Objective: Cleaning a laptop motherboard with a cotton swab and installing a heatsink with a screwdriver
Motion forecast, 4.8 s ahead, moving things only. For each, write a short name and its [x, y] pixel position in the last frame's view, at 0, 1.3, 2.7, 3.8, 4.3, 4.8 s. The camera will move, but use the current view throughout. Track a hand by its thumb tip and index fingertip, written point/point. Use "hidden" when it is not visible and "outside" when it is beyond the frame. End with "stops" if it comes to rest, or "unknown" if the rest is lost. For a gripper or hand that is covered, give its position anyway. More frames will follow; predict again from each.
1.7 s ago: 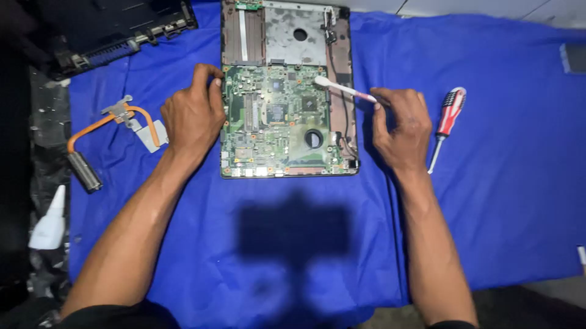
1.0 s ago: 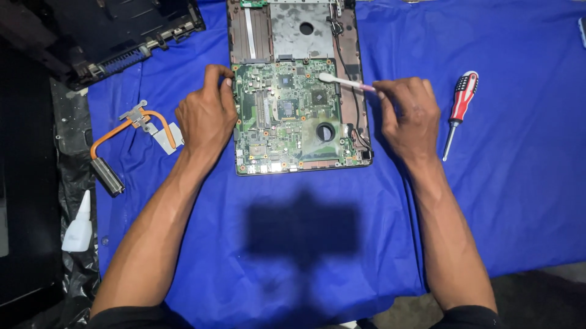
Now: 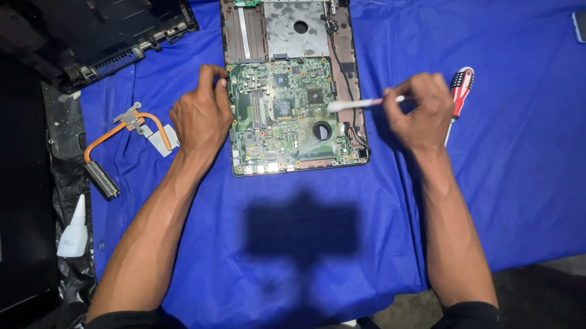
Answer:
white and pink toothbrush: [366, 102] [363, 88] [329, 88] [301, 95] [291, 107] [269, 91]
right hand: [388, 87]/[399, 97] [381, 80]/[393, 88] [333, 115]/[331, 108] [310, 131]/[306, 115] [304, 145]/[298, 127] [284, 131]/[279, 111]

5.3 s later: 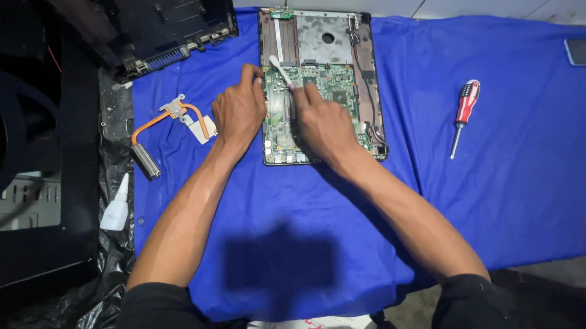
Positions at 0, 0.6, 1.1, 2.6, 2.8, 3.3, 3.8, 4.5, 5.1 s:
white and pink toothbrush: [288, 81] [316, 91] [308, 97] [344, 112] [345, 112] [344, 112] [344, 111] [342, 112] [361, 98]
right hand: [307, 106]/[297, 93] [338, 95]/[336, 89] [330, 96]/[331, 92] [359, 103]/[367, 107] [358, 105]/[365, 108] [357, 104]/[364, 108] [358, 104]/[365, 109] [360, 105]/[368, 109] [379, 92]/[385, 98]

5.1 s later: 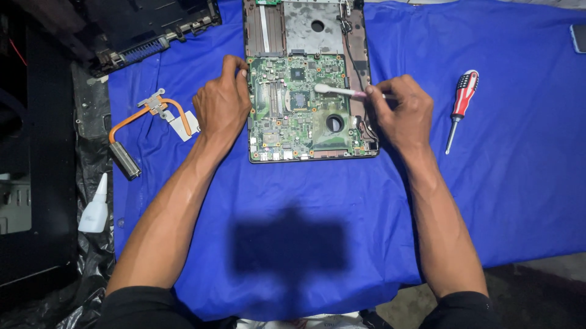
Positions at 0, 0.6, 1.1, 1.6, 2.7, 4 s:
white and pink toothbrush: [352, 92] [356, 102] [355, 103] [362, 79] [337, 91] [281, 87]
right hand: [370, 86]/[376, 93] [376, 90]/[386, 98] [371, 91]/[382, 98] [384, 78]/[386, 79] [336, 113]/[342, 113] [299, 115]/[289, 95]

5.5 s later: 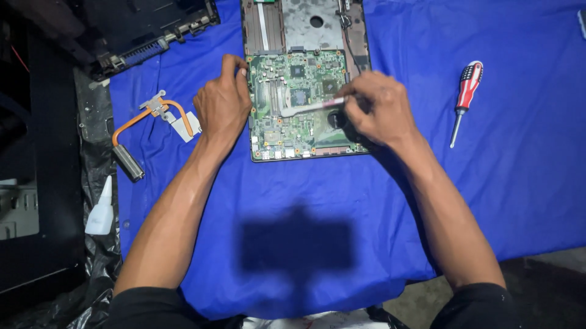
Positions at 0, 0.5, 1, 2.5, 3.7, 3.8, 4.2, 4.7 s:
white and pink toothbrush: [320, 105] [349, 100] [375, 93] [370, 67] [327, 85] [325, 74] [320, 78] [307, 65]
right hand: [351, 95]/[344, 98] [384, 90]/[383, 91] [412, 82]/[404, 85] [388, 72]/[389, 70] [324, 118]/[323, 107] [329, 103]/[328, 91] [333, 101]/[333, 93] [326, 69]/[324, 62]

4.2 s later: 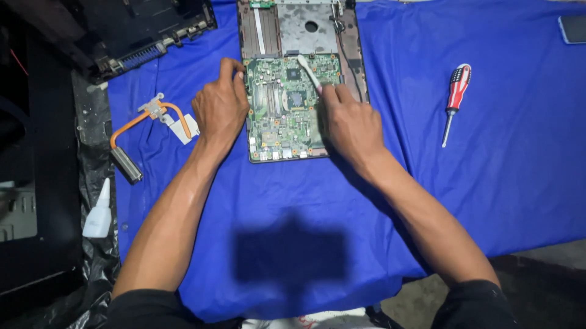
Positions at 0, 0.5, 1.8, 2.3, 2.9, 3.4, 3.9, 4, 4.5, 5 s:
white and pink toothbrush: [316, 81] [303, 69] [279, 92] [301, 83] [330, 85] [324, 86] [357, 75] [364, 69] [336, 81] [342, 83]
right hand: [328, 104]/[328, 96] [322, 73]/[319, 66] [307, 99]/[288, 94] [326, 91]/[316, 84] [353, 101]/[343, 90] [353, 98]/[336, 92] [385, 91]/[371, 79] [388, 91]/[376, 77] [359, 100]/[348, 88] [353, 106]/[352, 98]

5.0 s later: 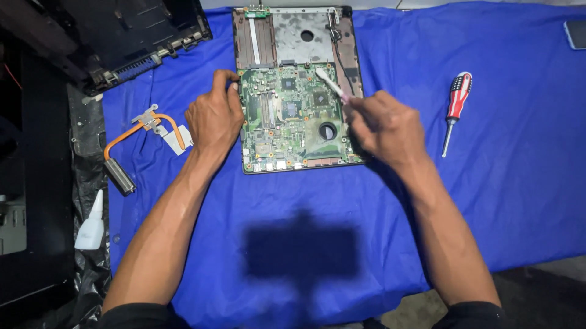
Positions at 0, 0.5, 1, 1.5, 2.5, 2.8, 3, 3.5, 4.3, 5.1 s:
white and pink toothbrush: [339, 91] [366, 85] [360, 97] [317, 83] [284, 88] [269, 89] [266, 88] [365, 72] [353, 119] [433, 75]
laptop base with green motherboard: [299, 89] [299, 89] [299, 89] [299, 89] [299, 89] [299, 89] [299, 89] [299, 89] [305, 89] [320, 117]
left hand: [231, 88]/[234, 80] [231, 86]/[233, 80] [233, 88]/[232, 82] [232, 88]/[232, 82] [227, 87]/[226, 81] [224, 85]/[219, 72] [223, 85]/[220, 71] [230, 85]/[230, 81] [246, 73]/[235, 82] [269, 136]/[261, 135]
right hand: [350, 114]/[349, 106] [389, 94]/[381, 86] [380, 101]/[375, 97] [342, 91]/[334, 84] [314, 86]/[302, 83] [300, 85]/[285, 83] [297, 85]/[280, 84] [386, 84]/[378, 76] [365, 128]/[376, 128] [413, 104]/[403, 106]

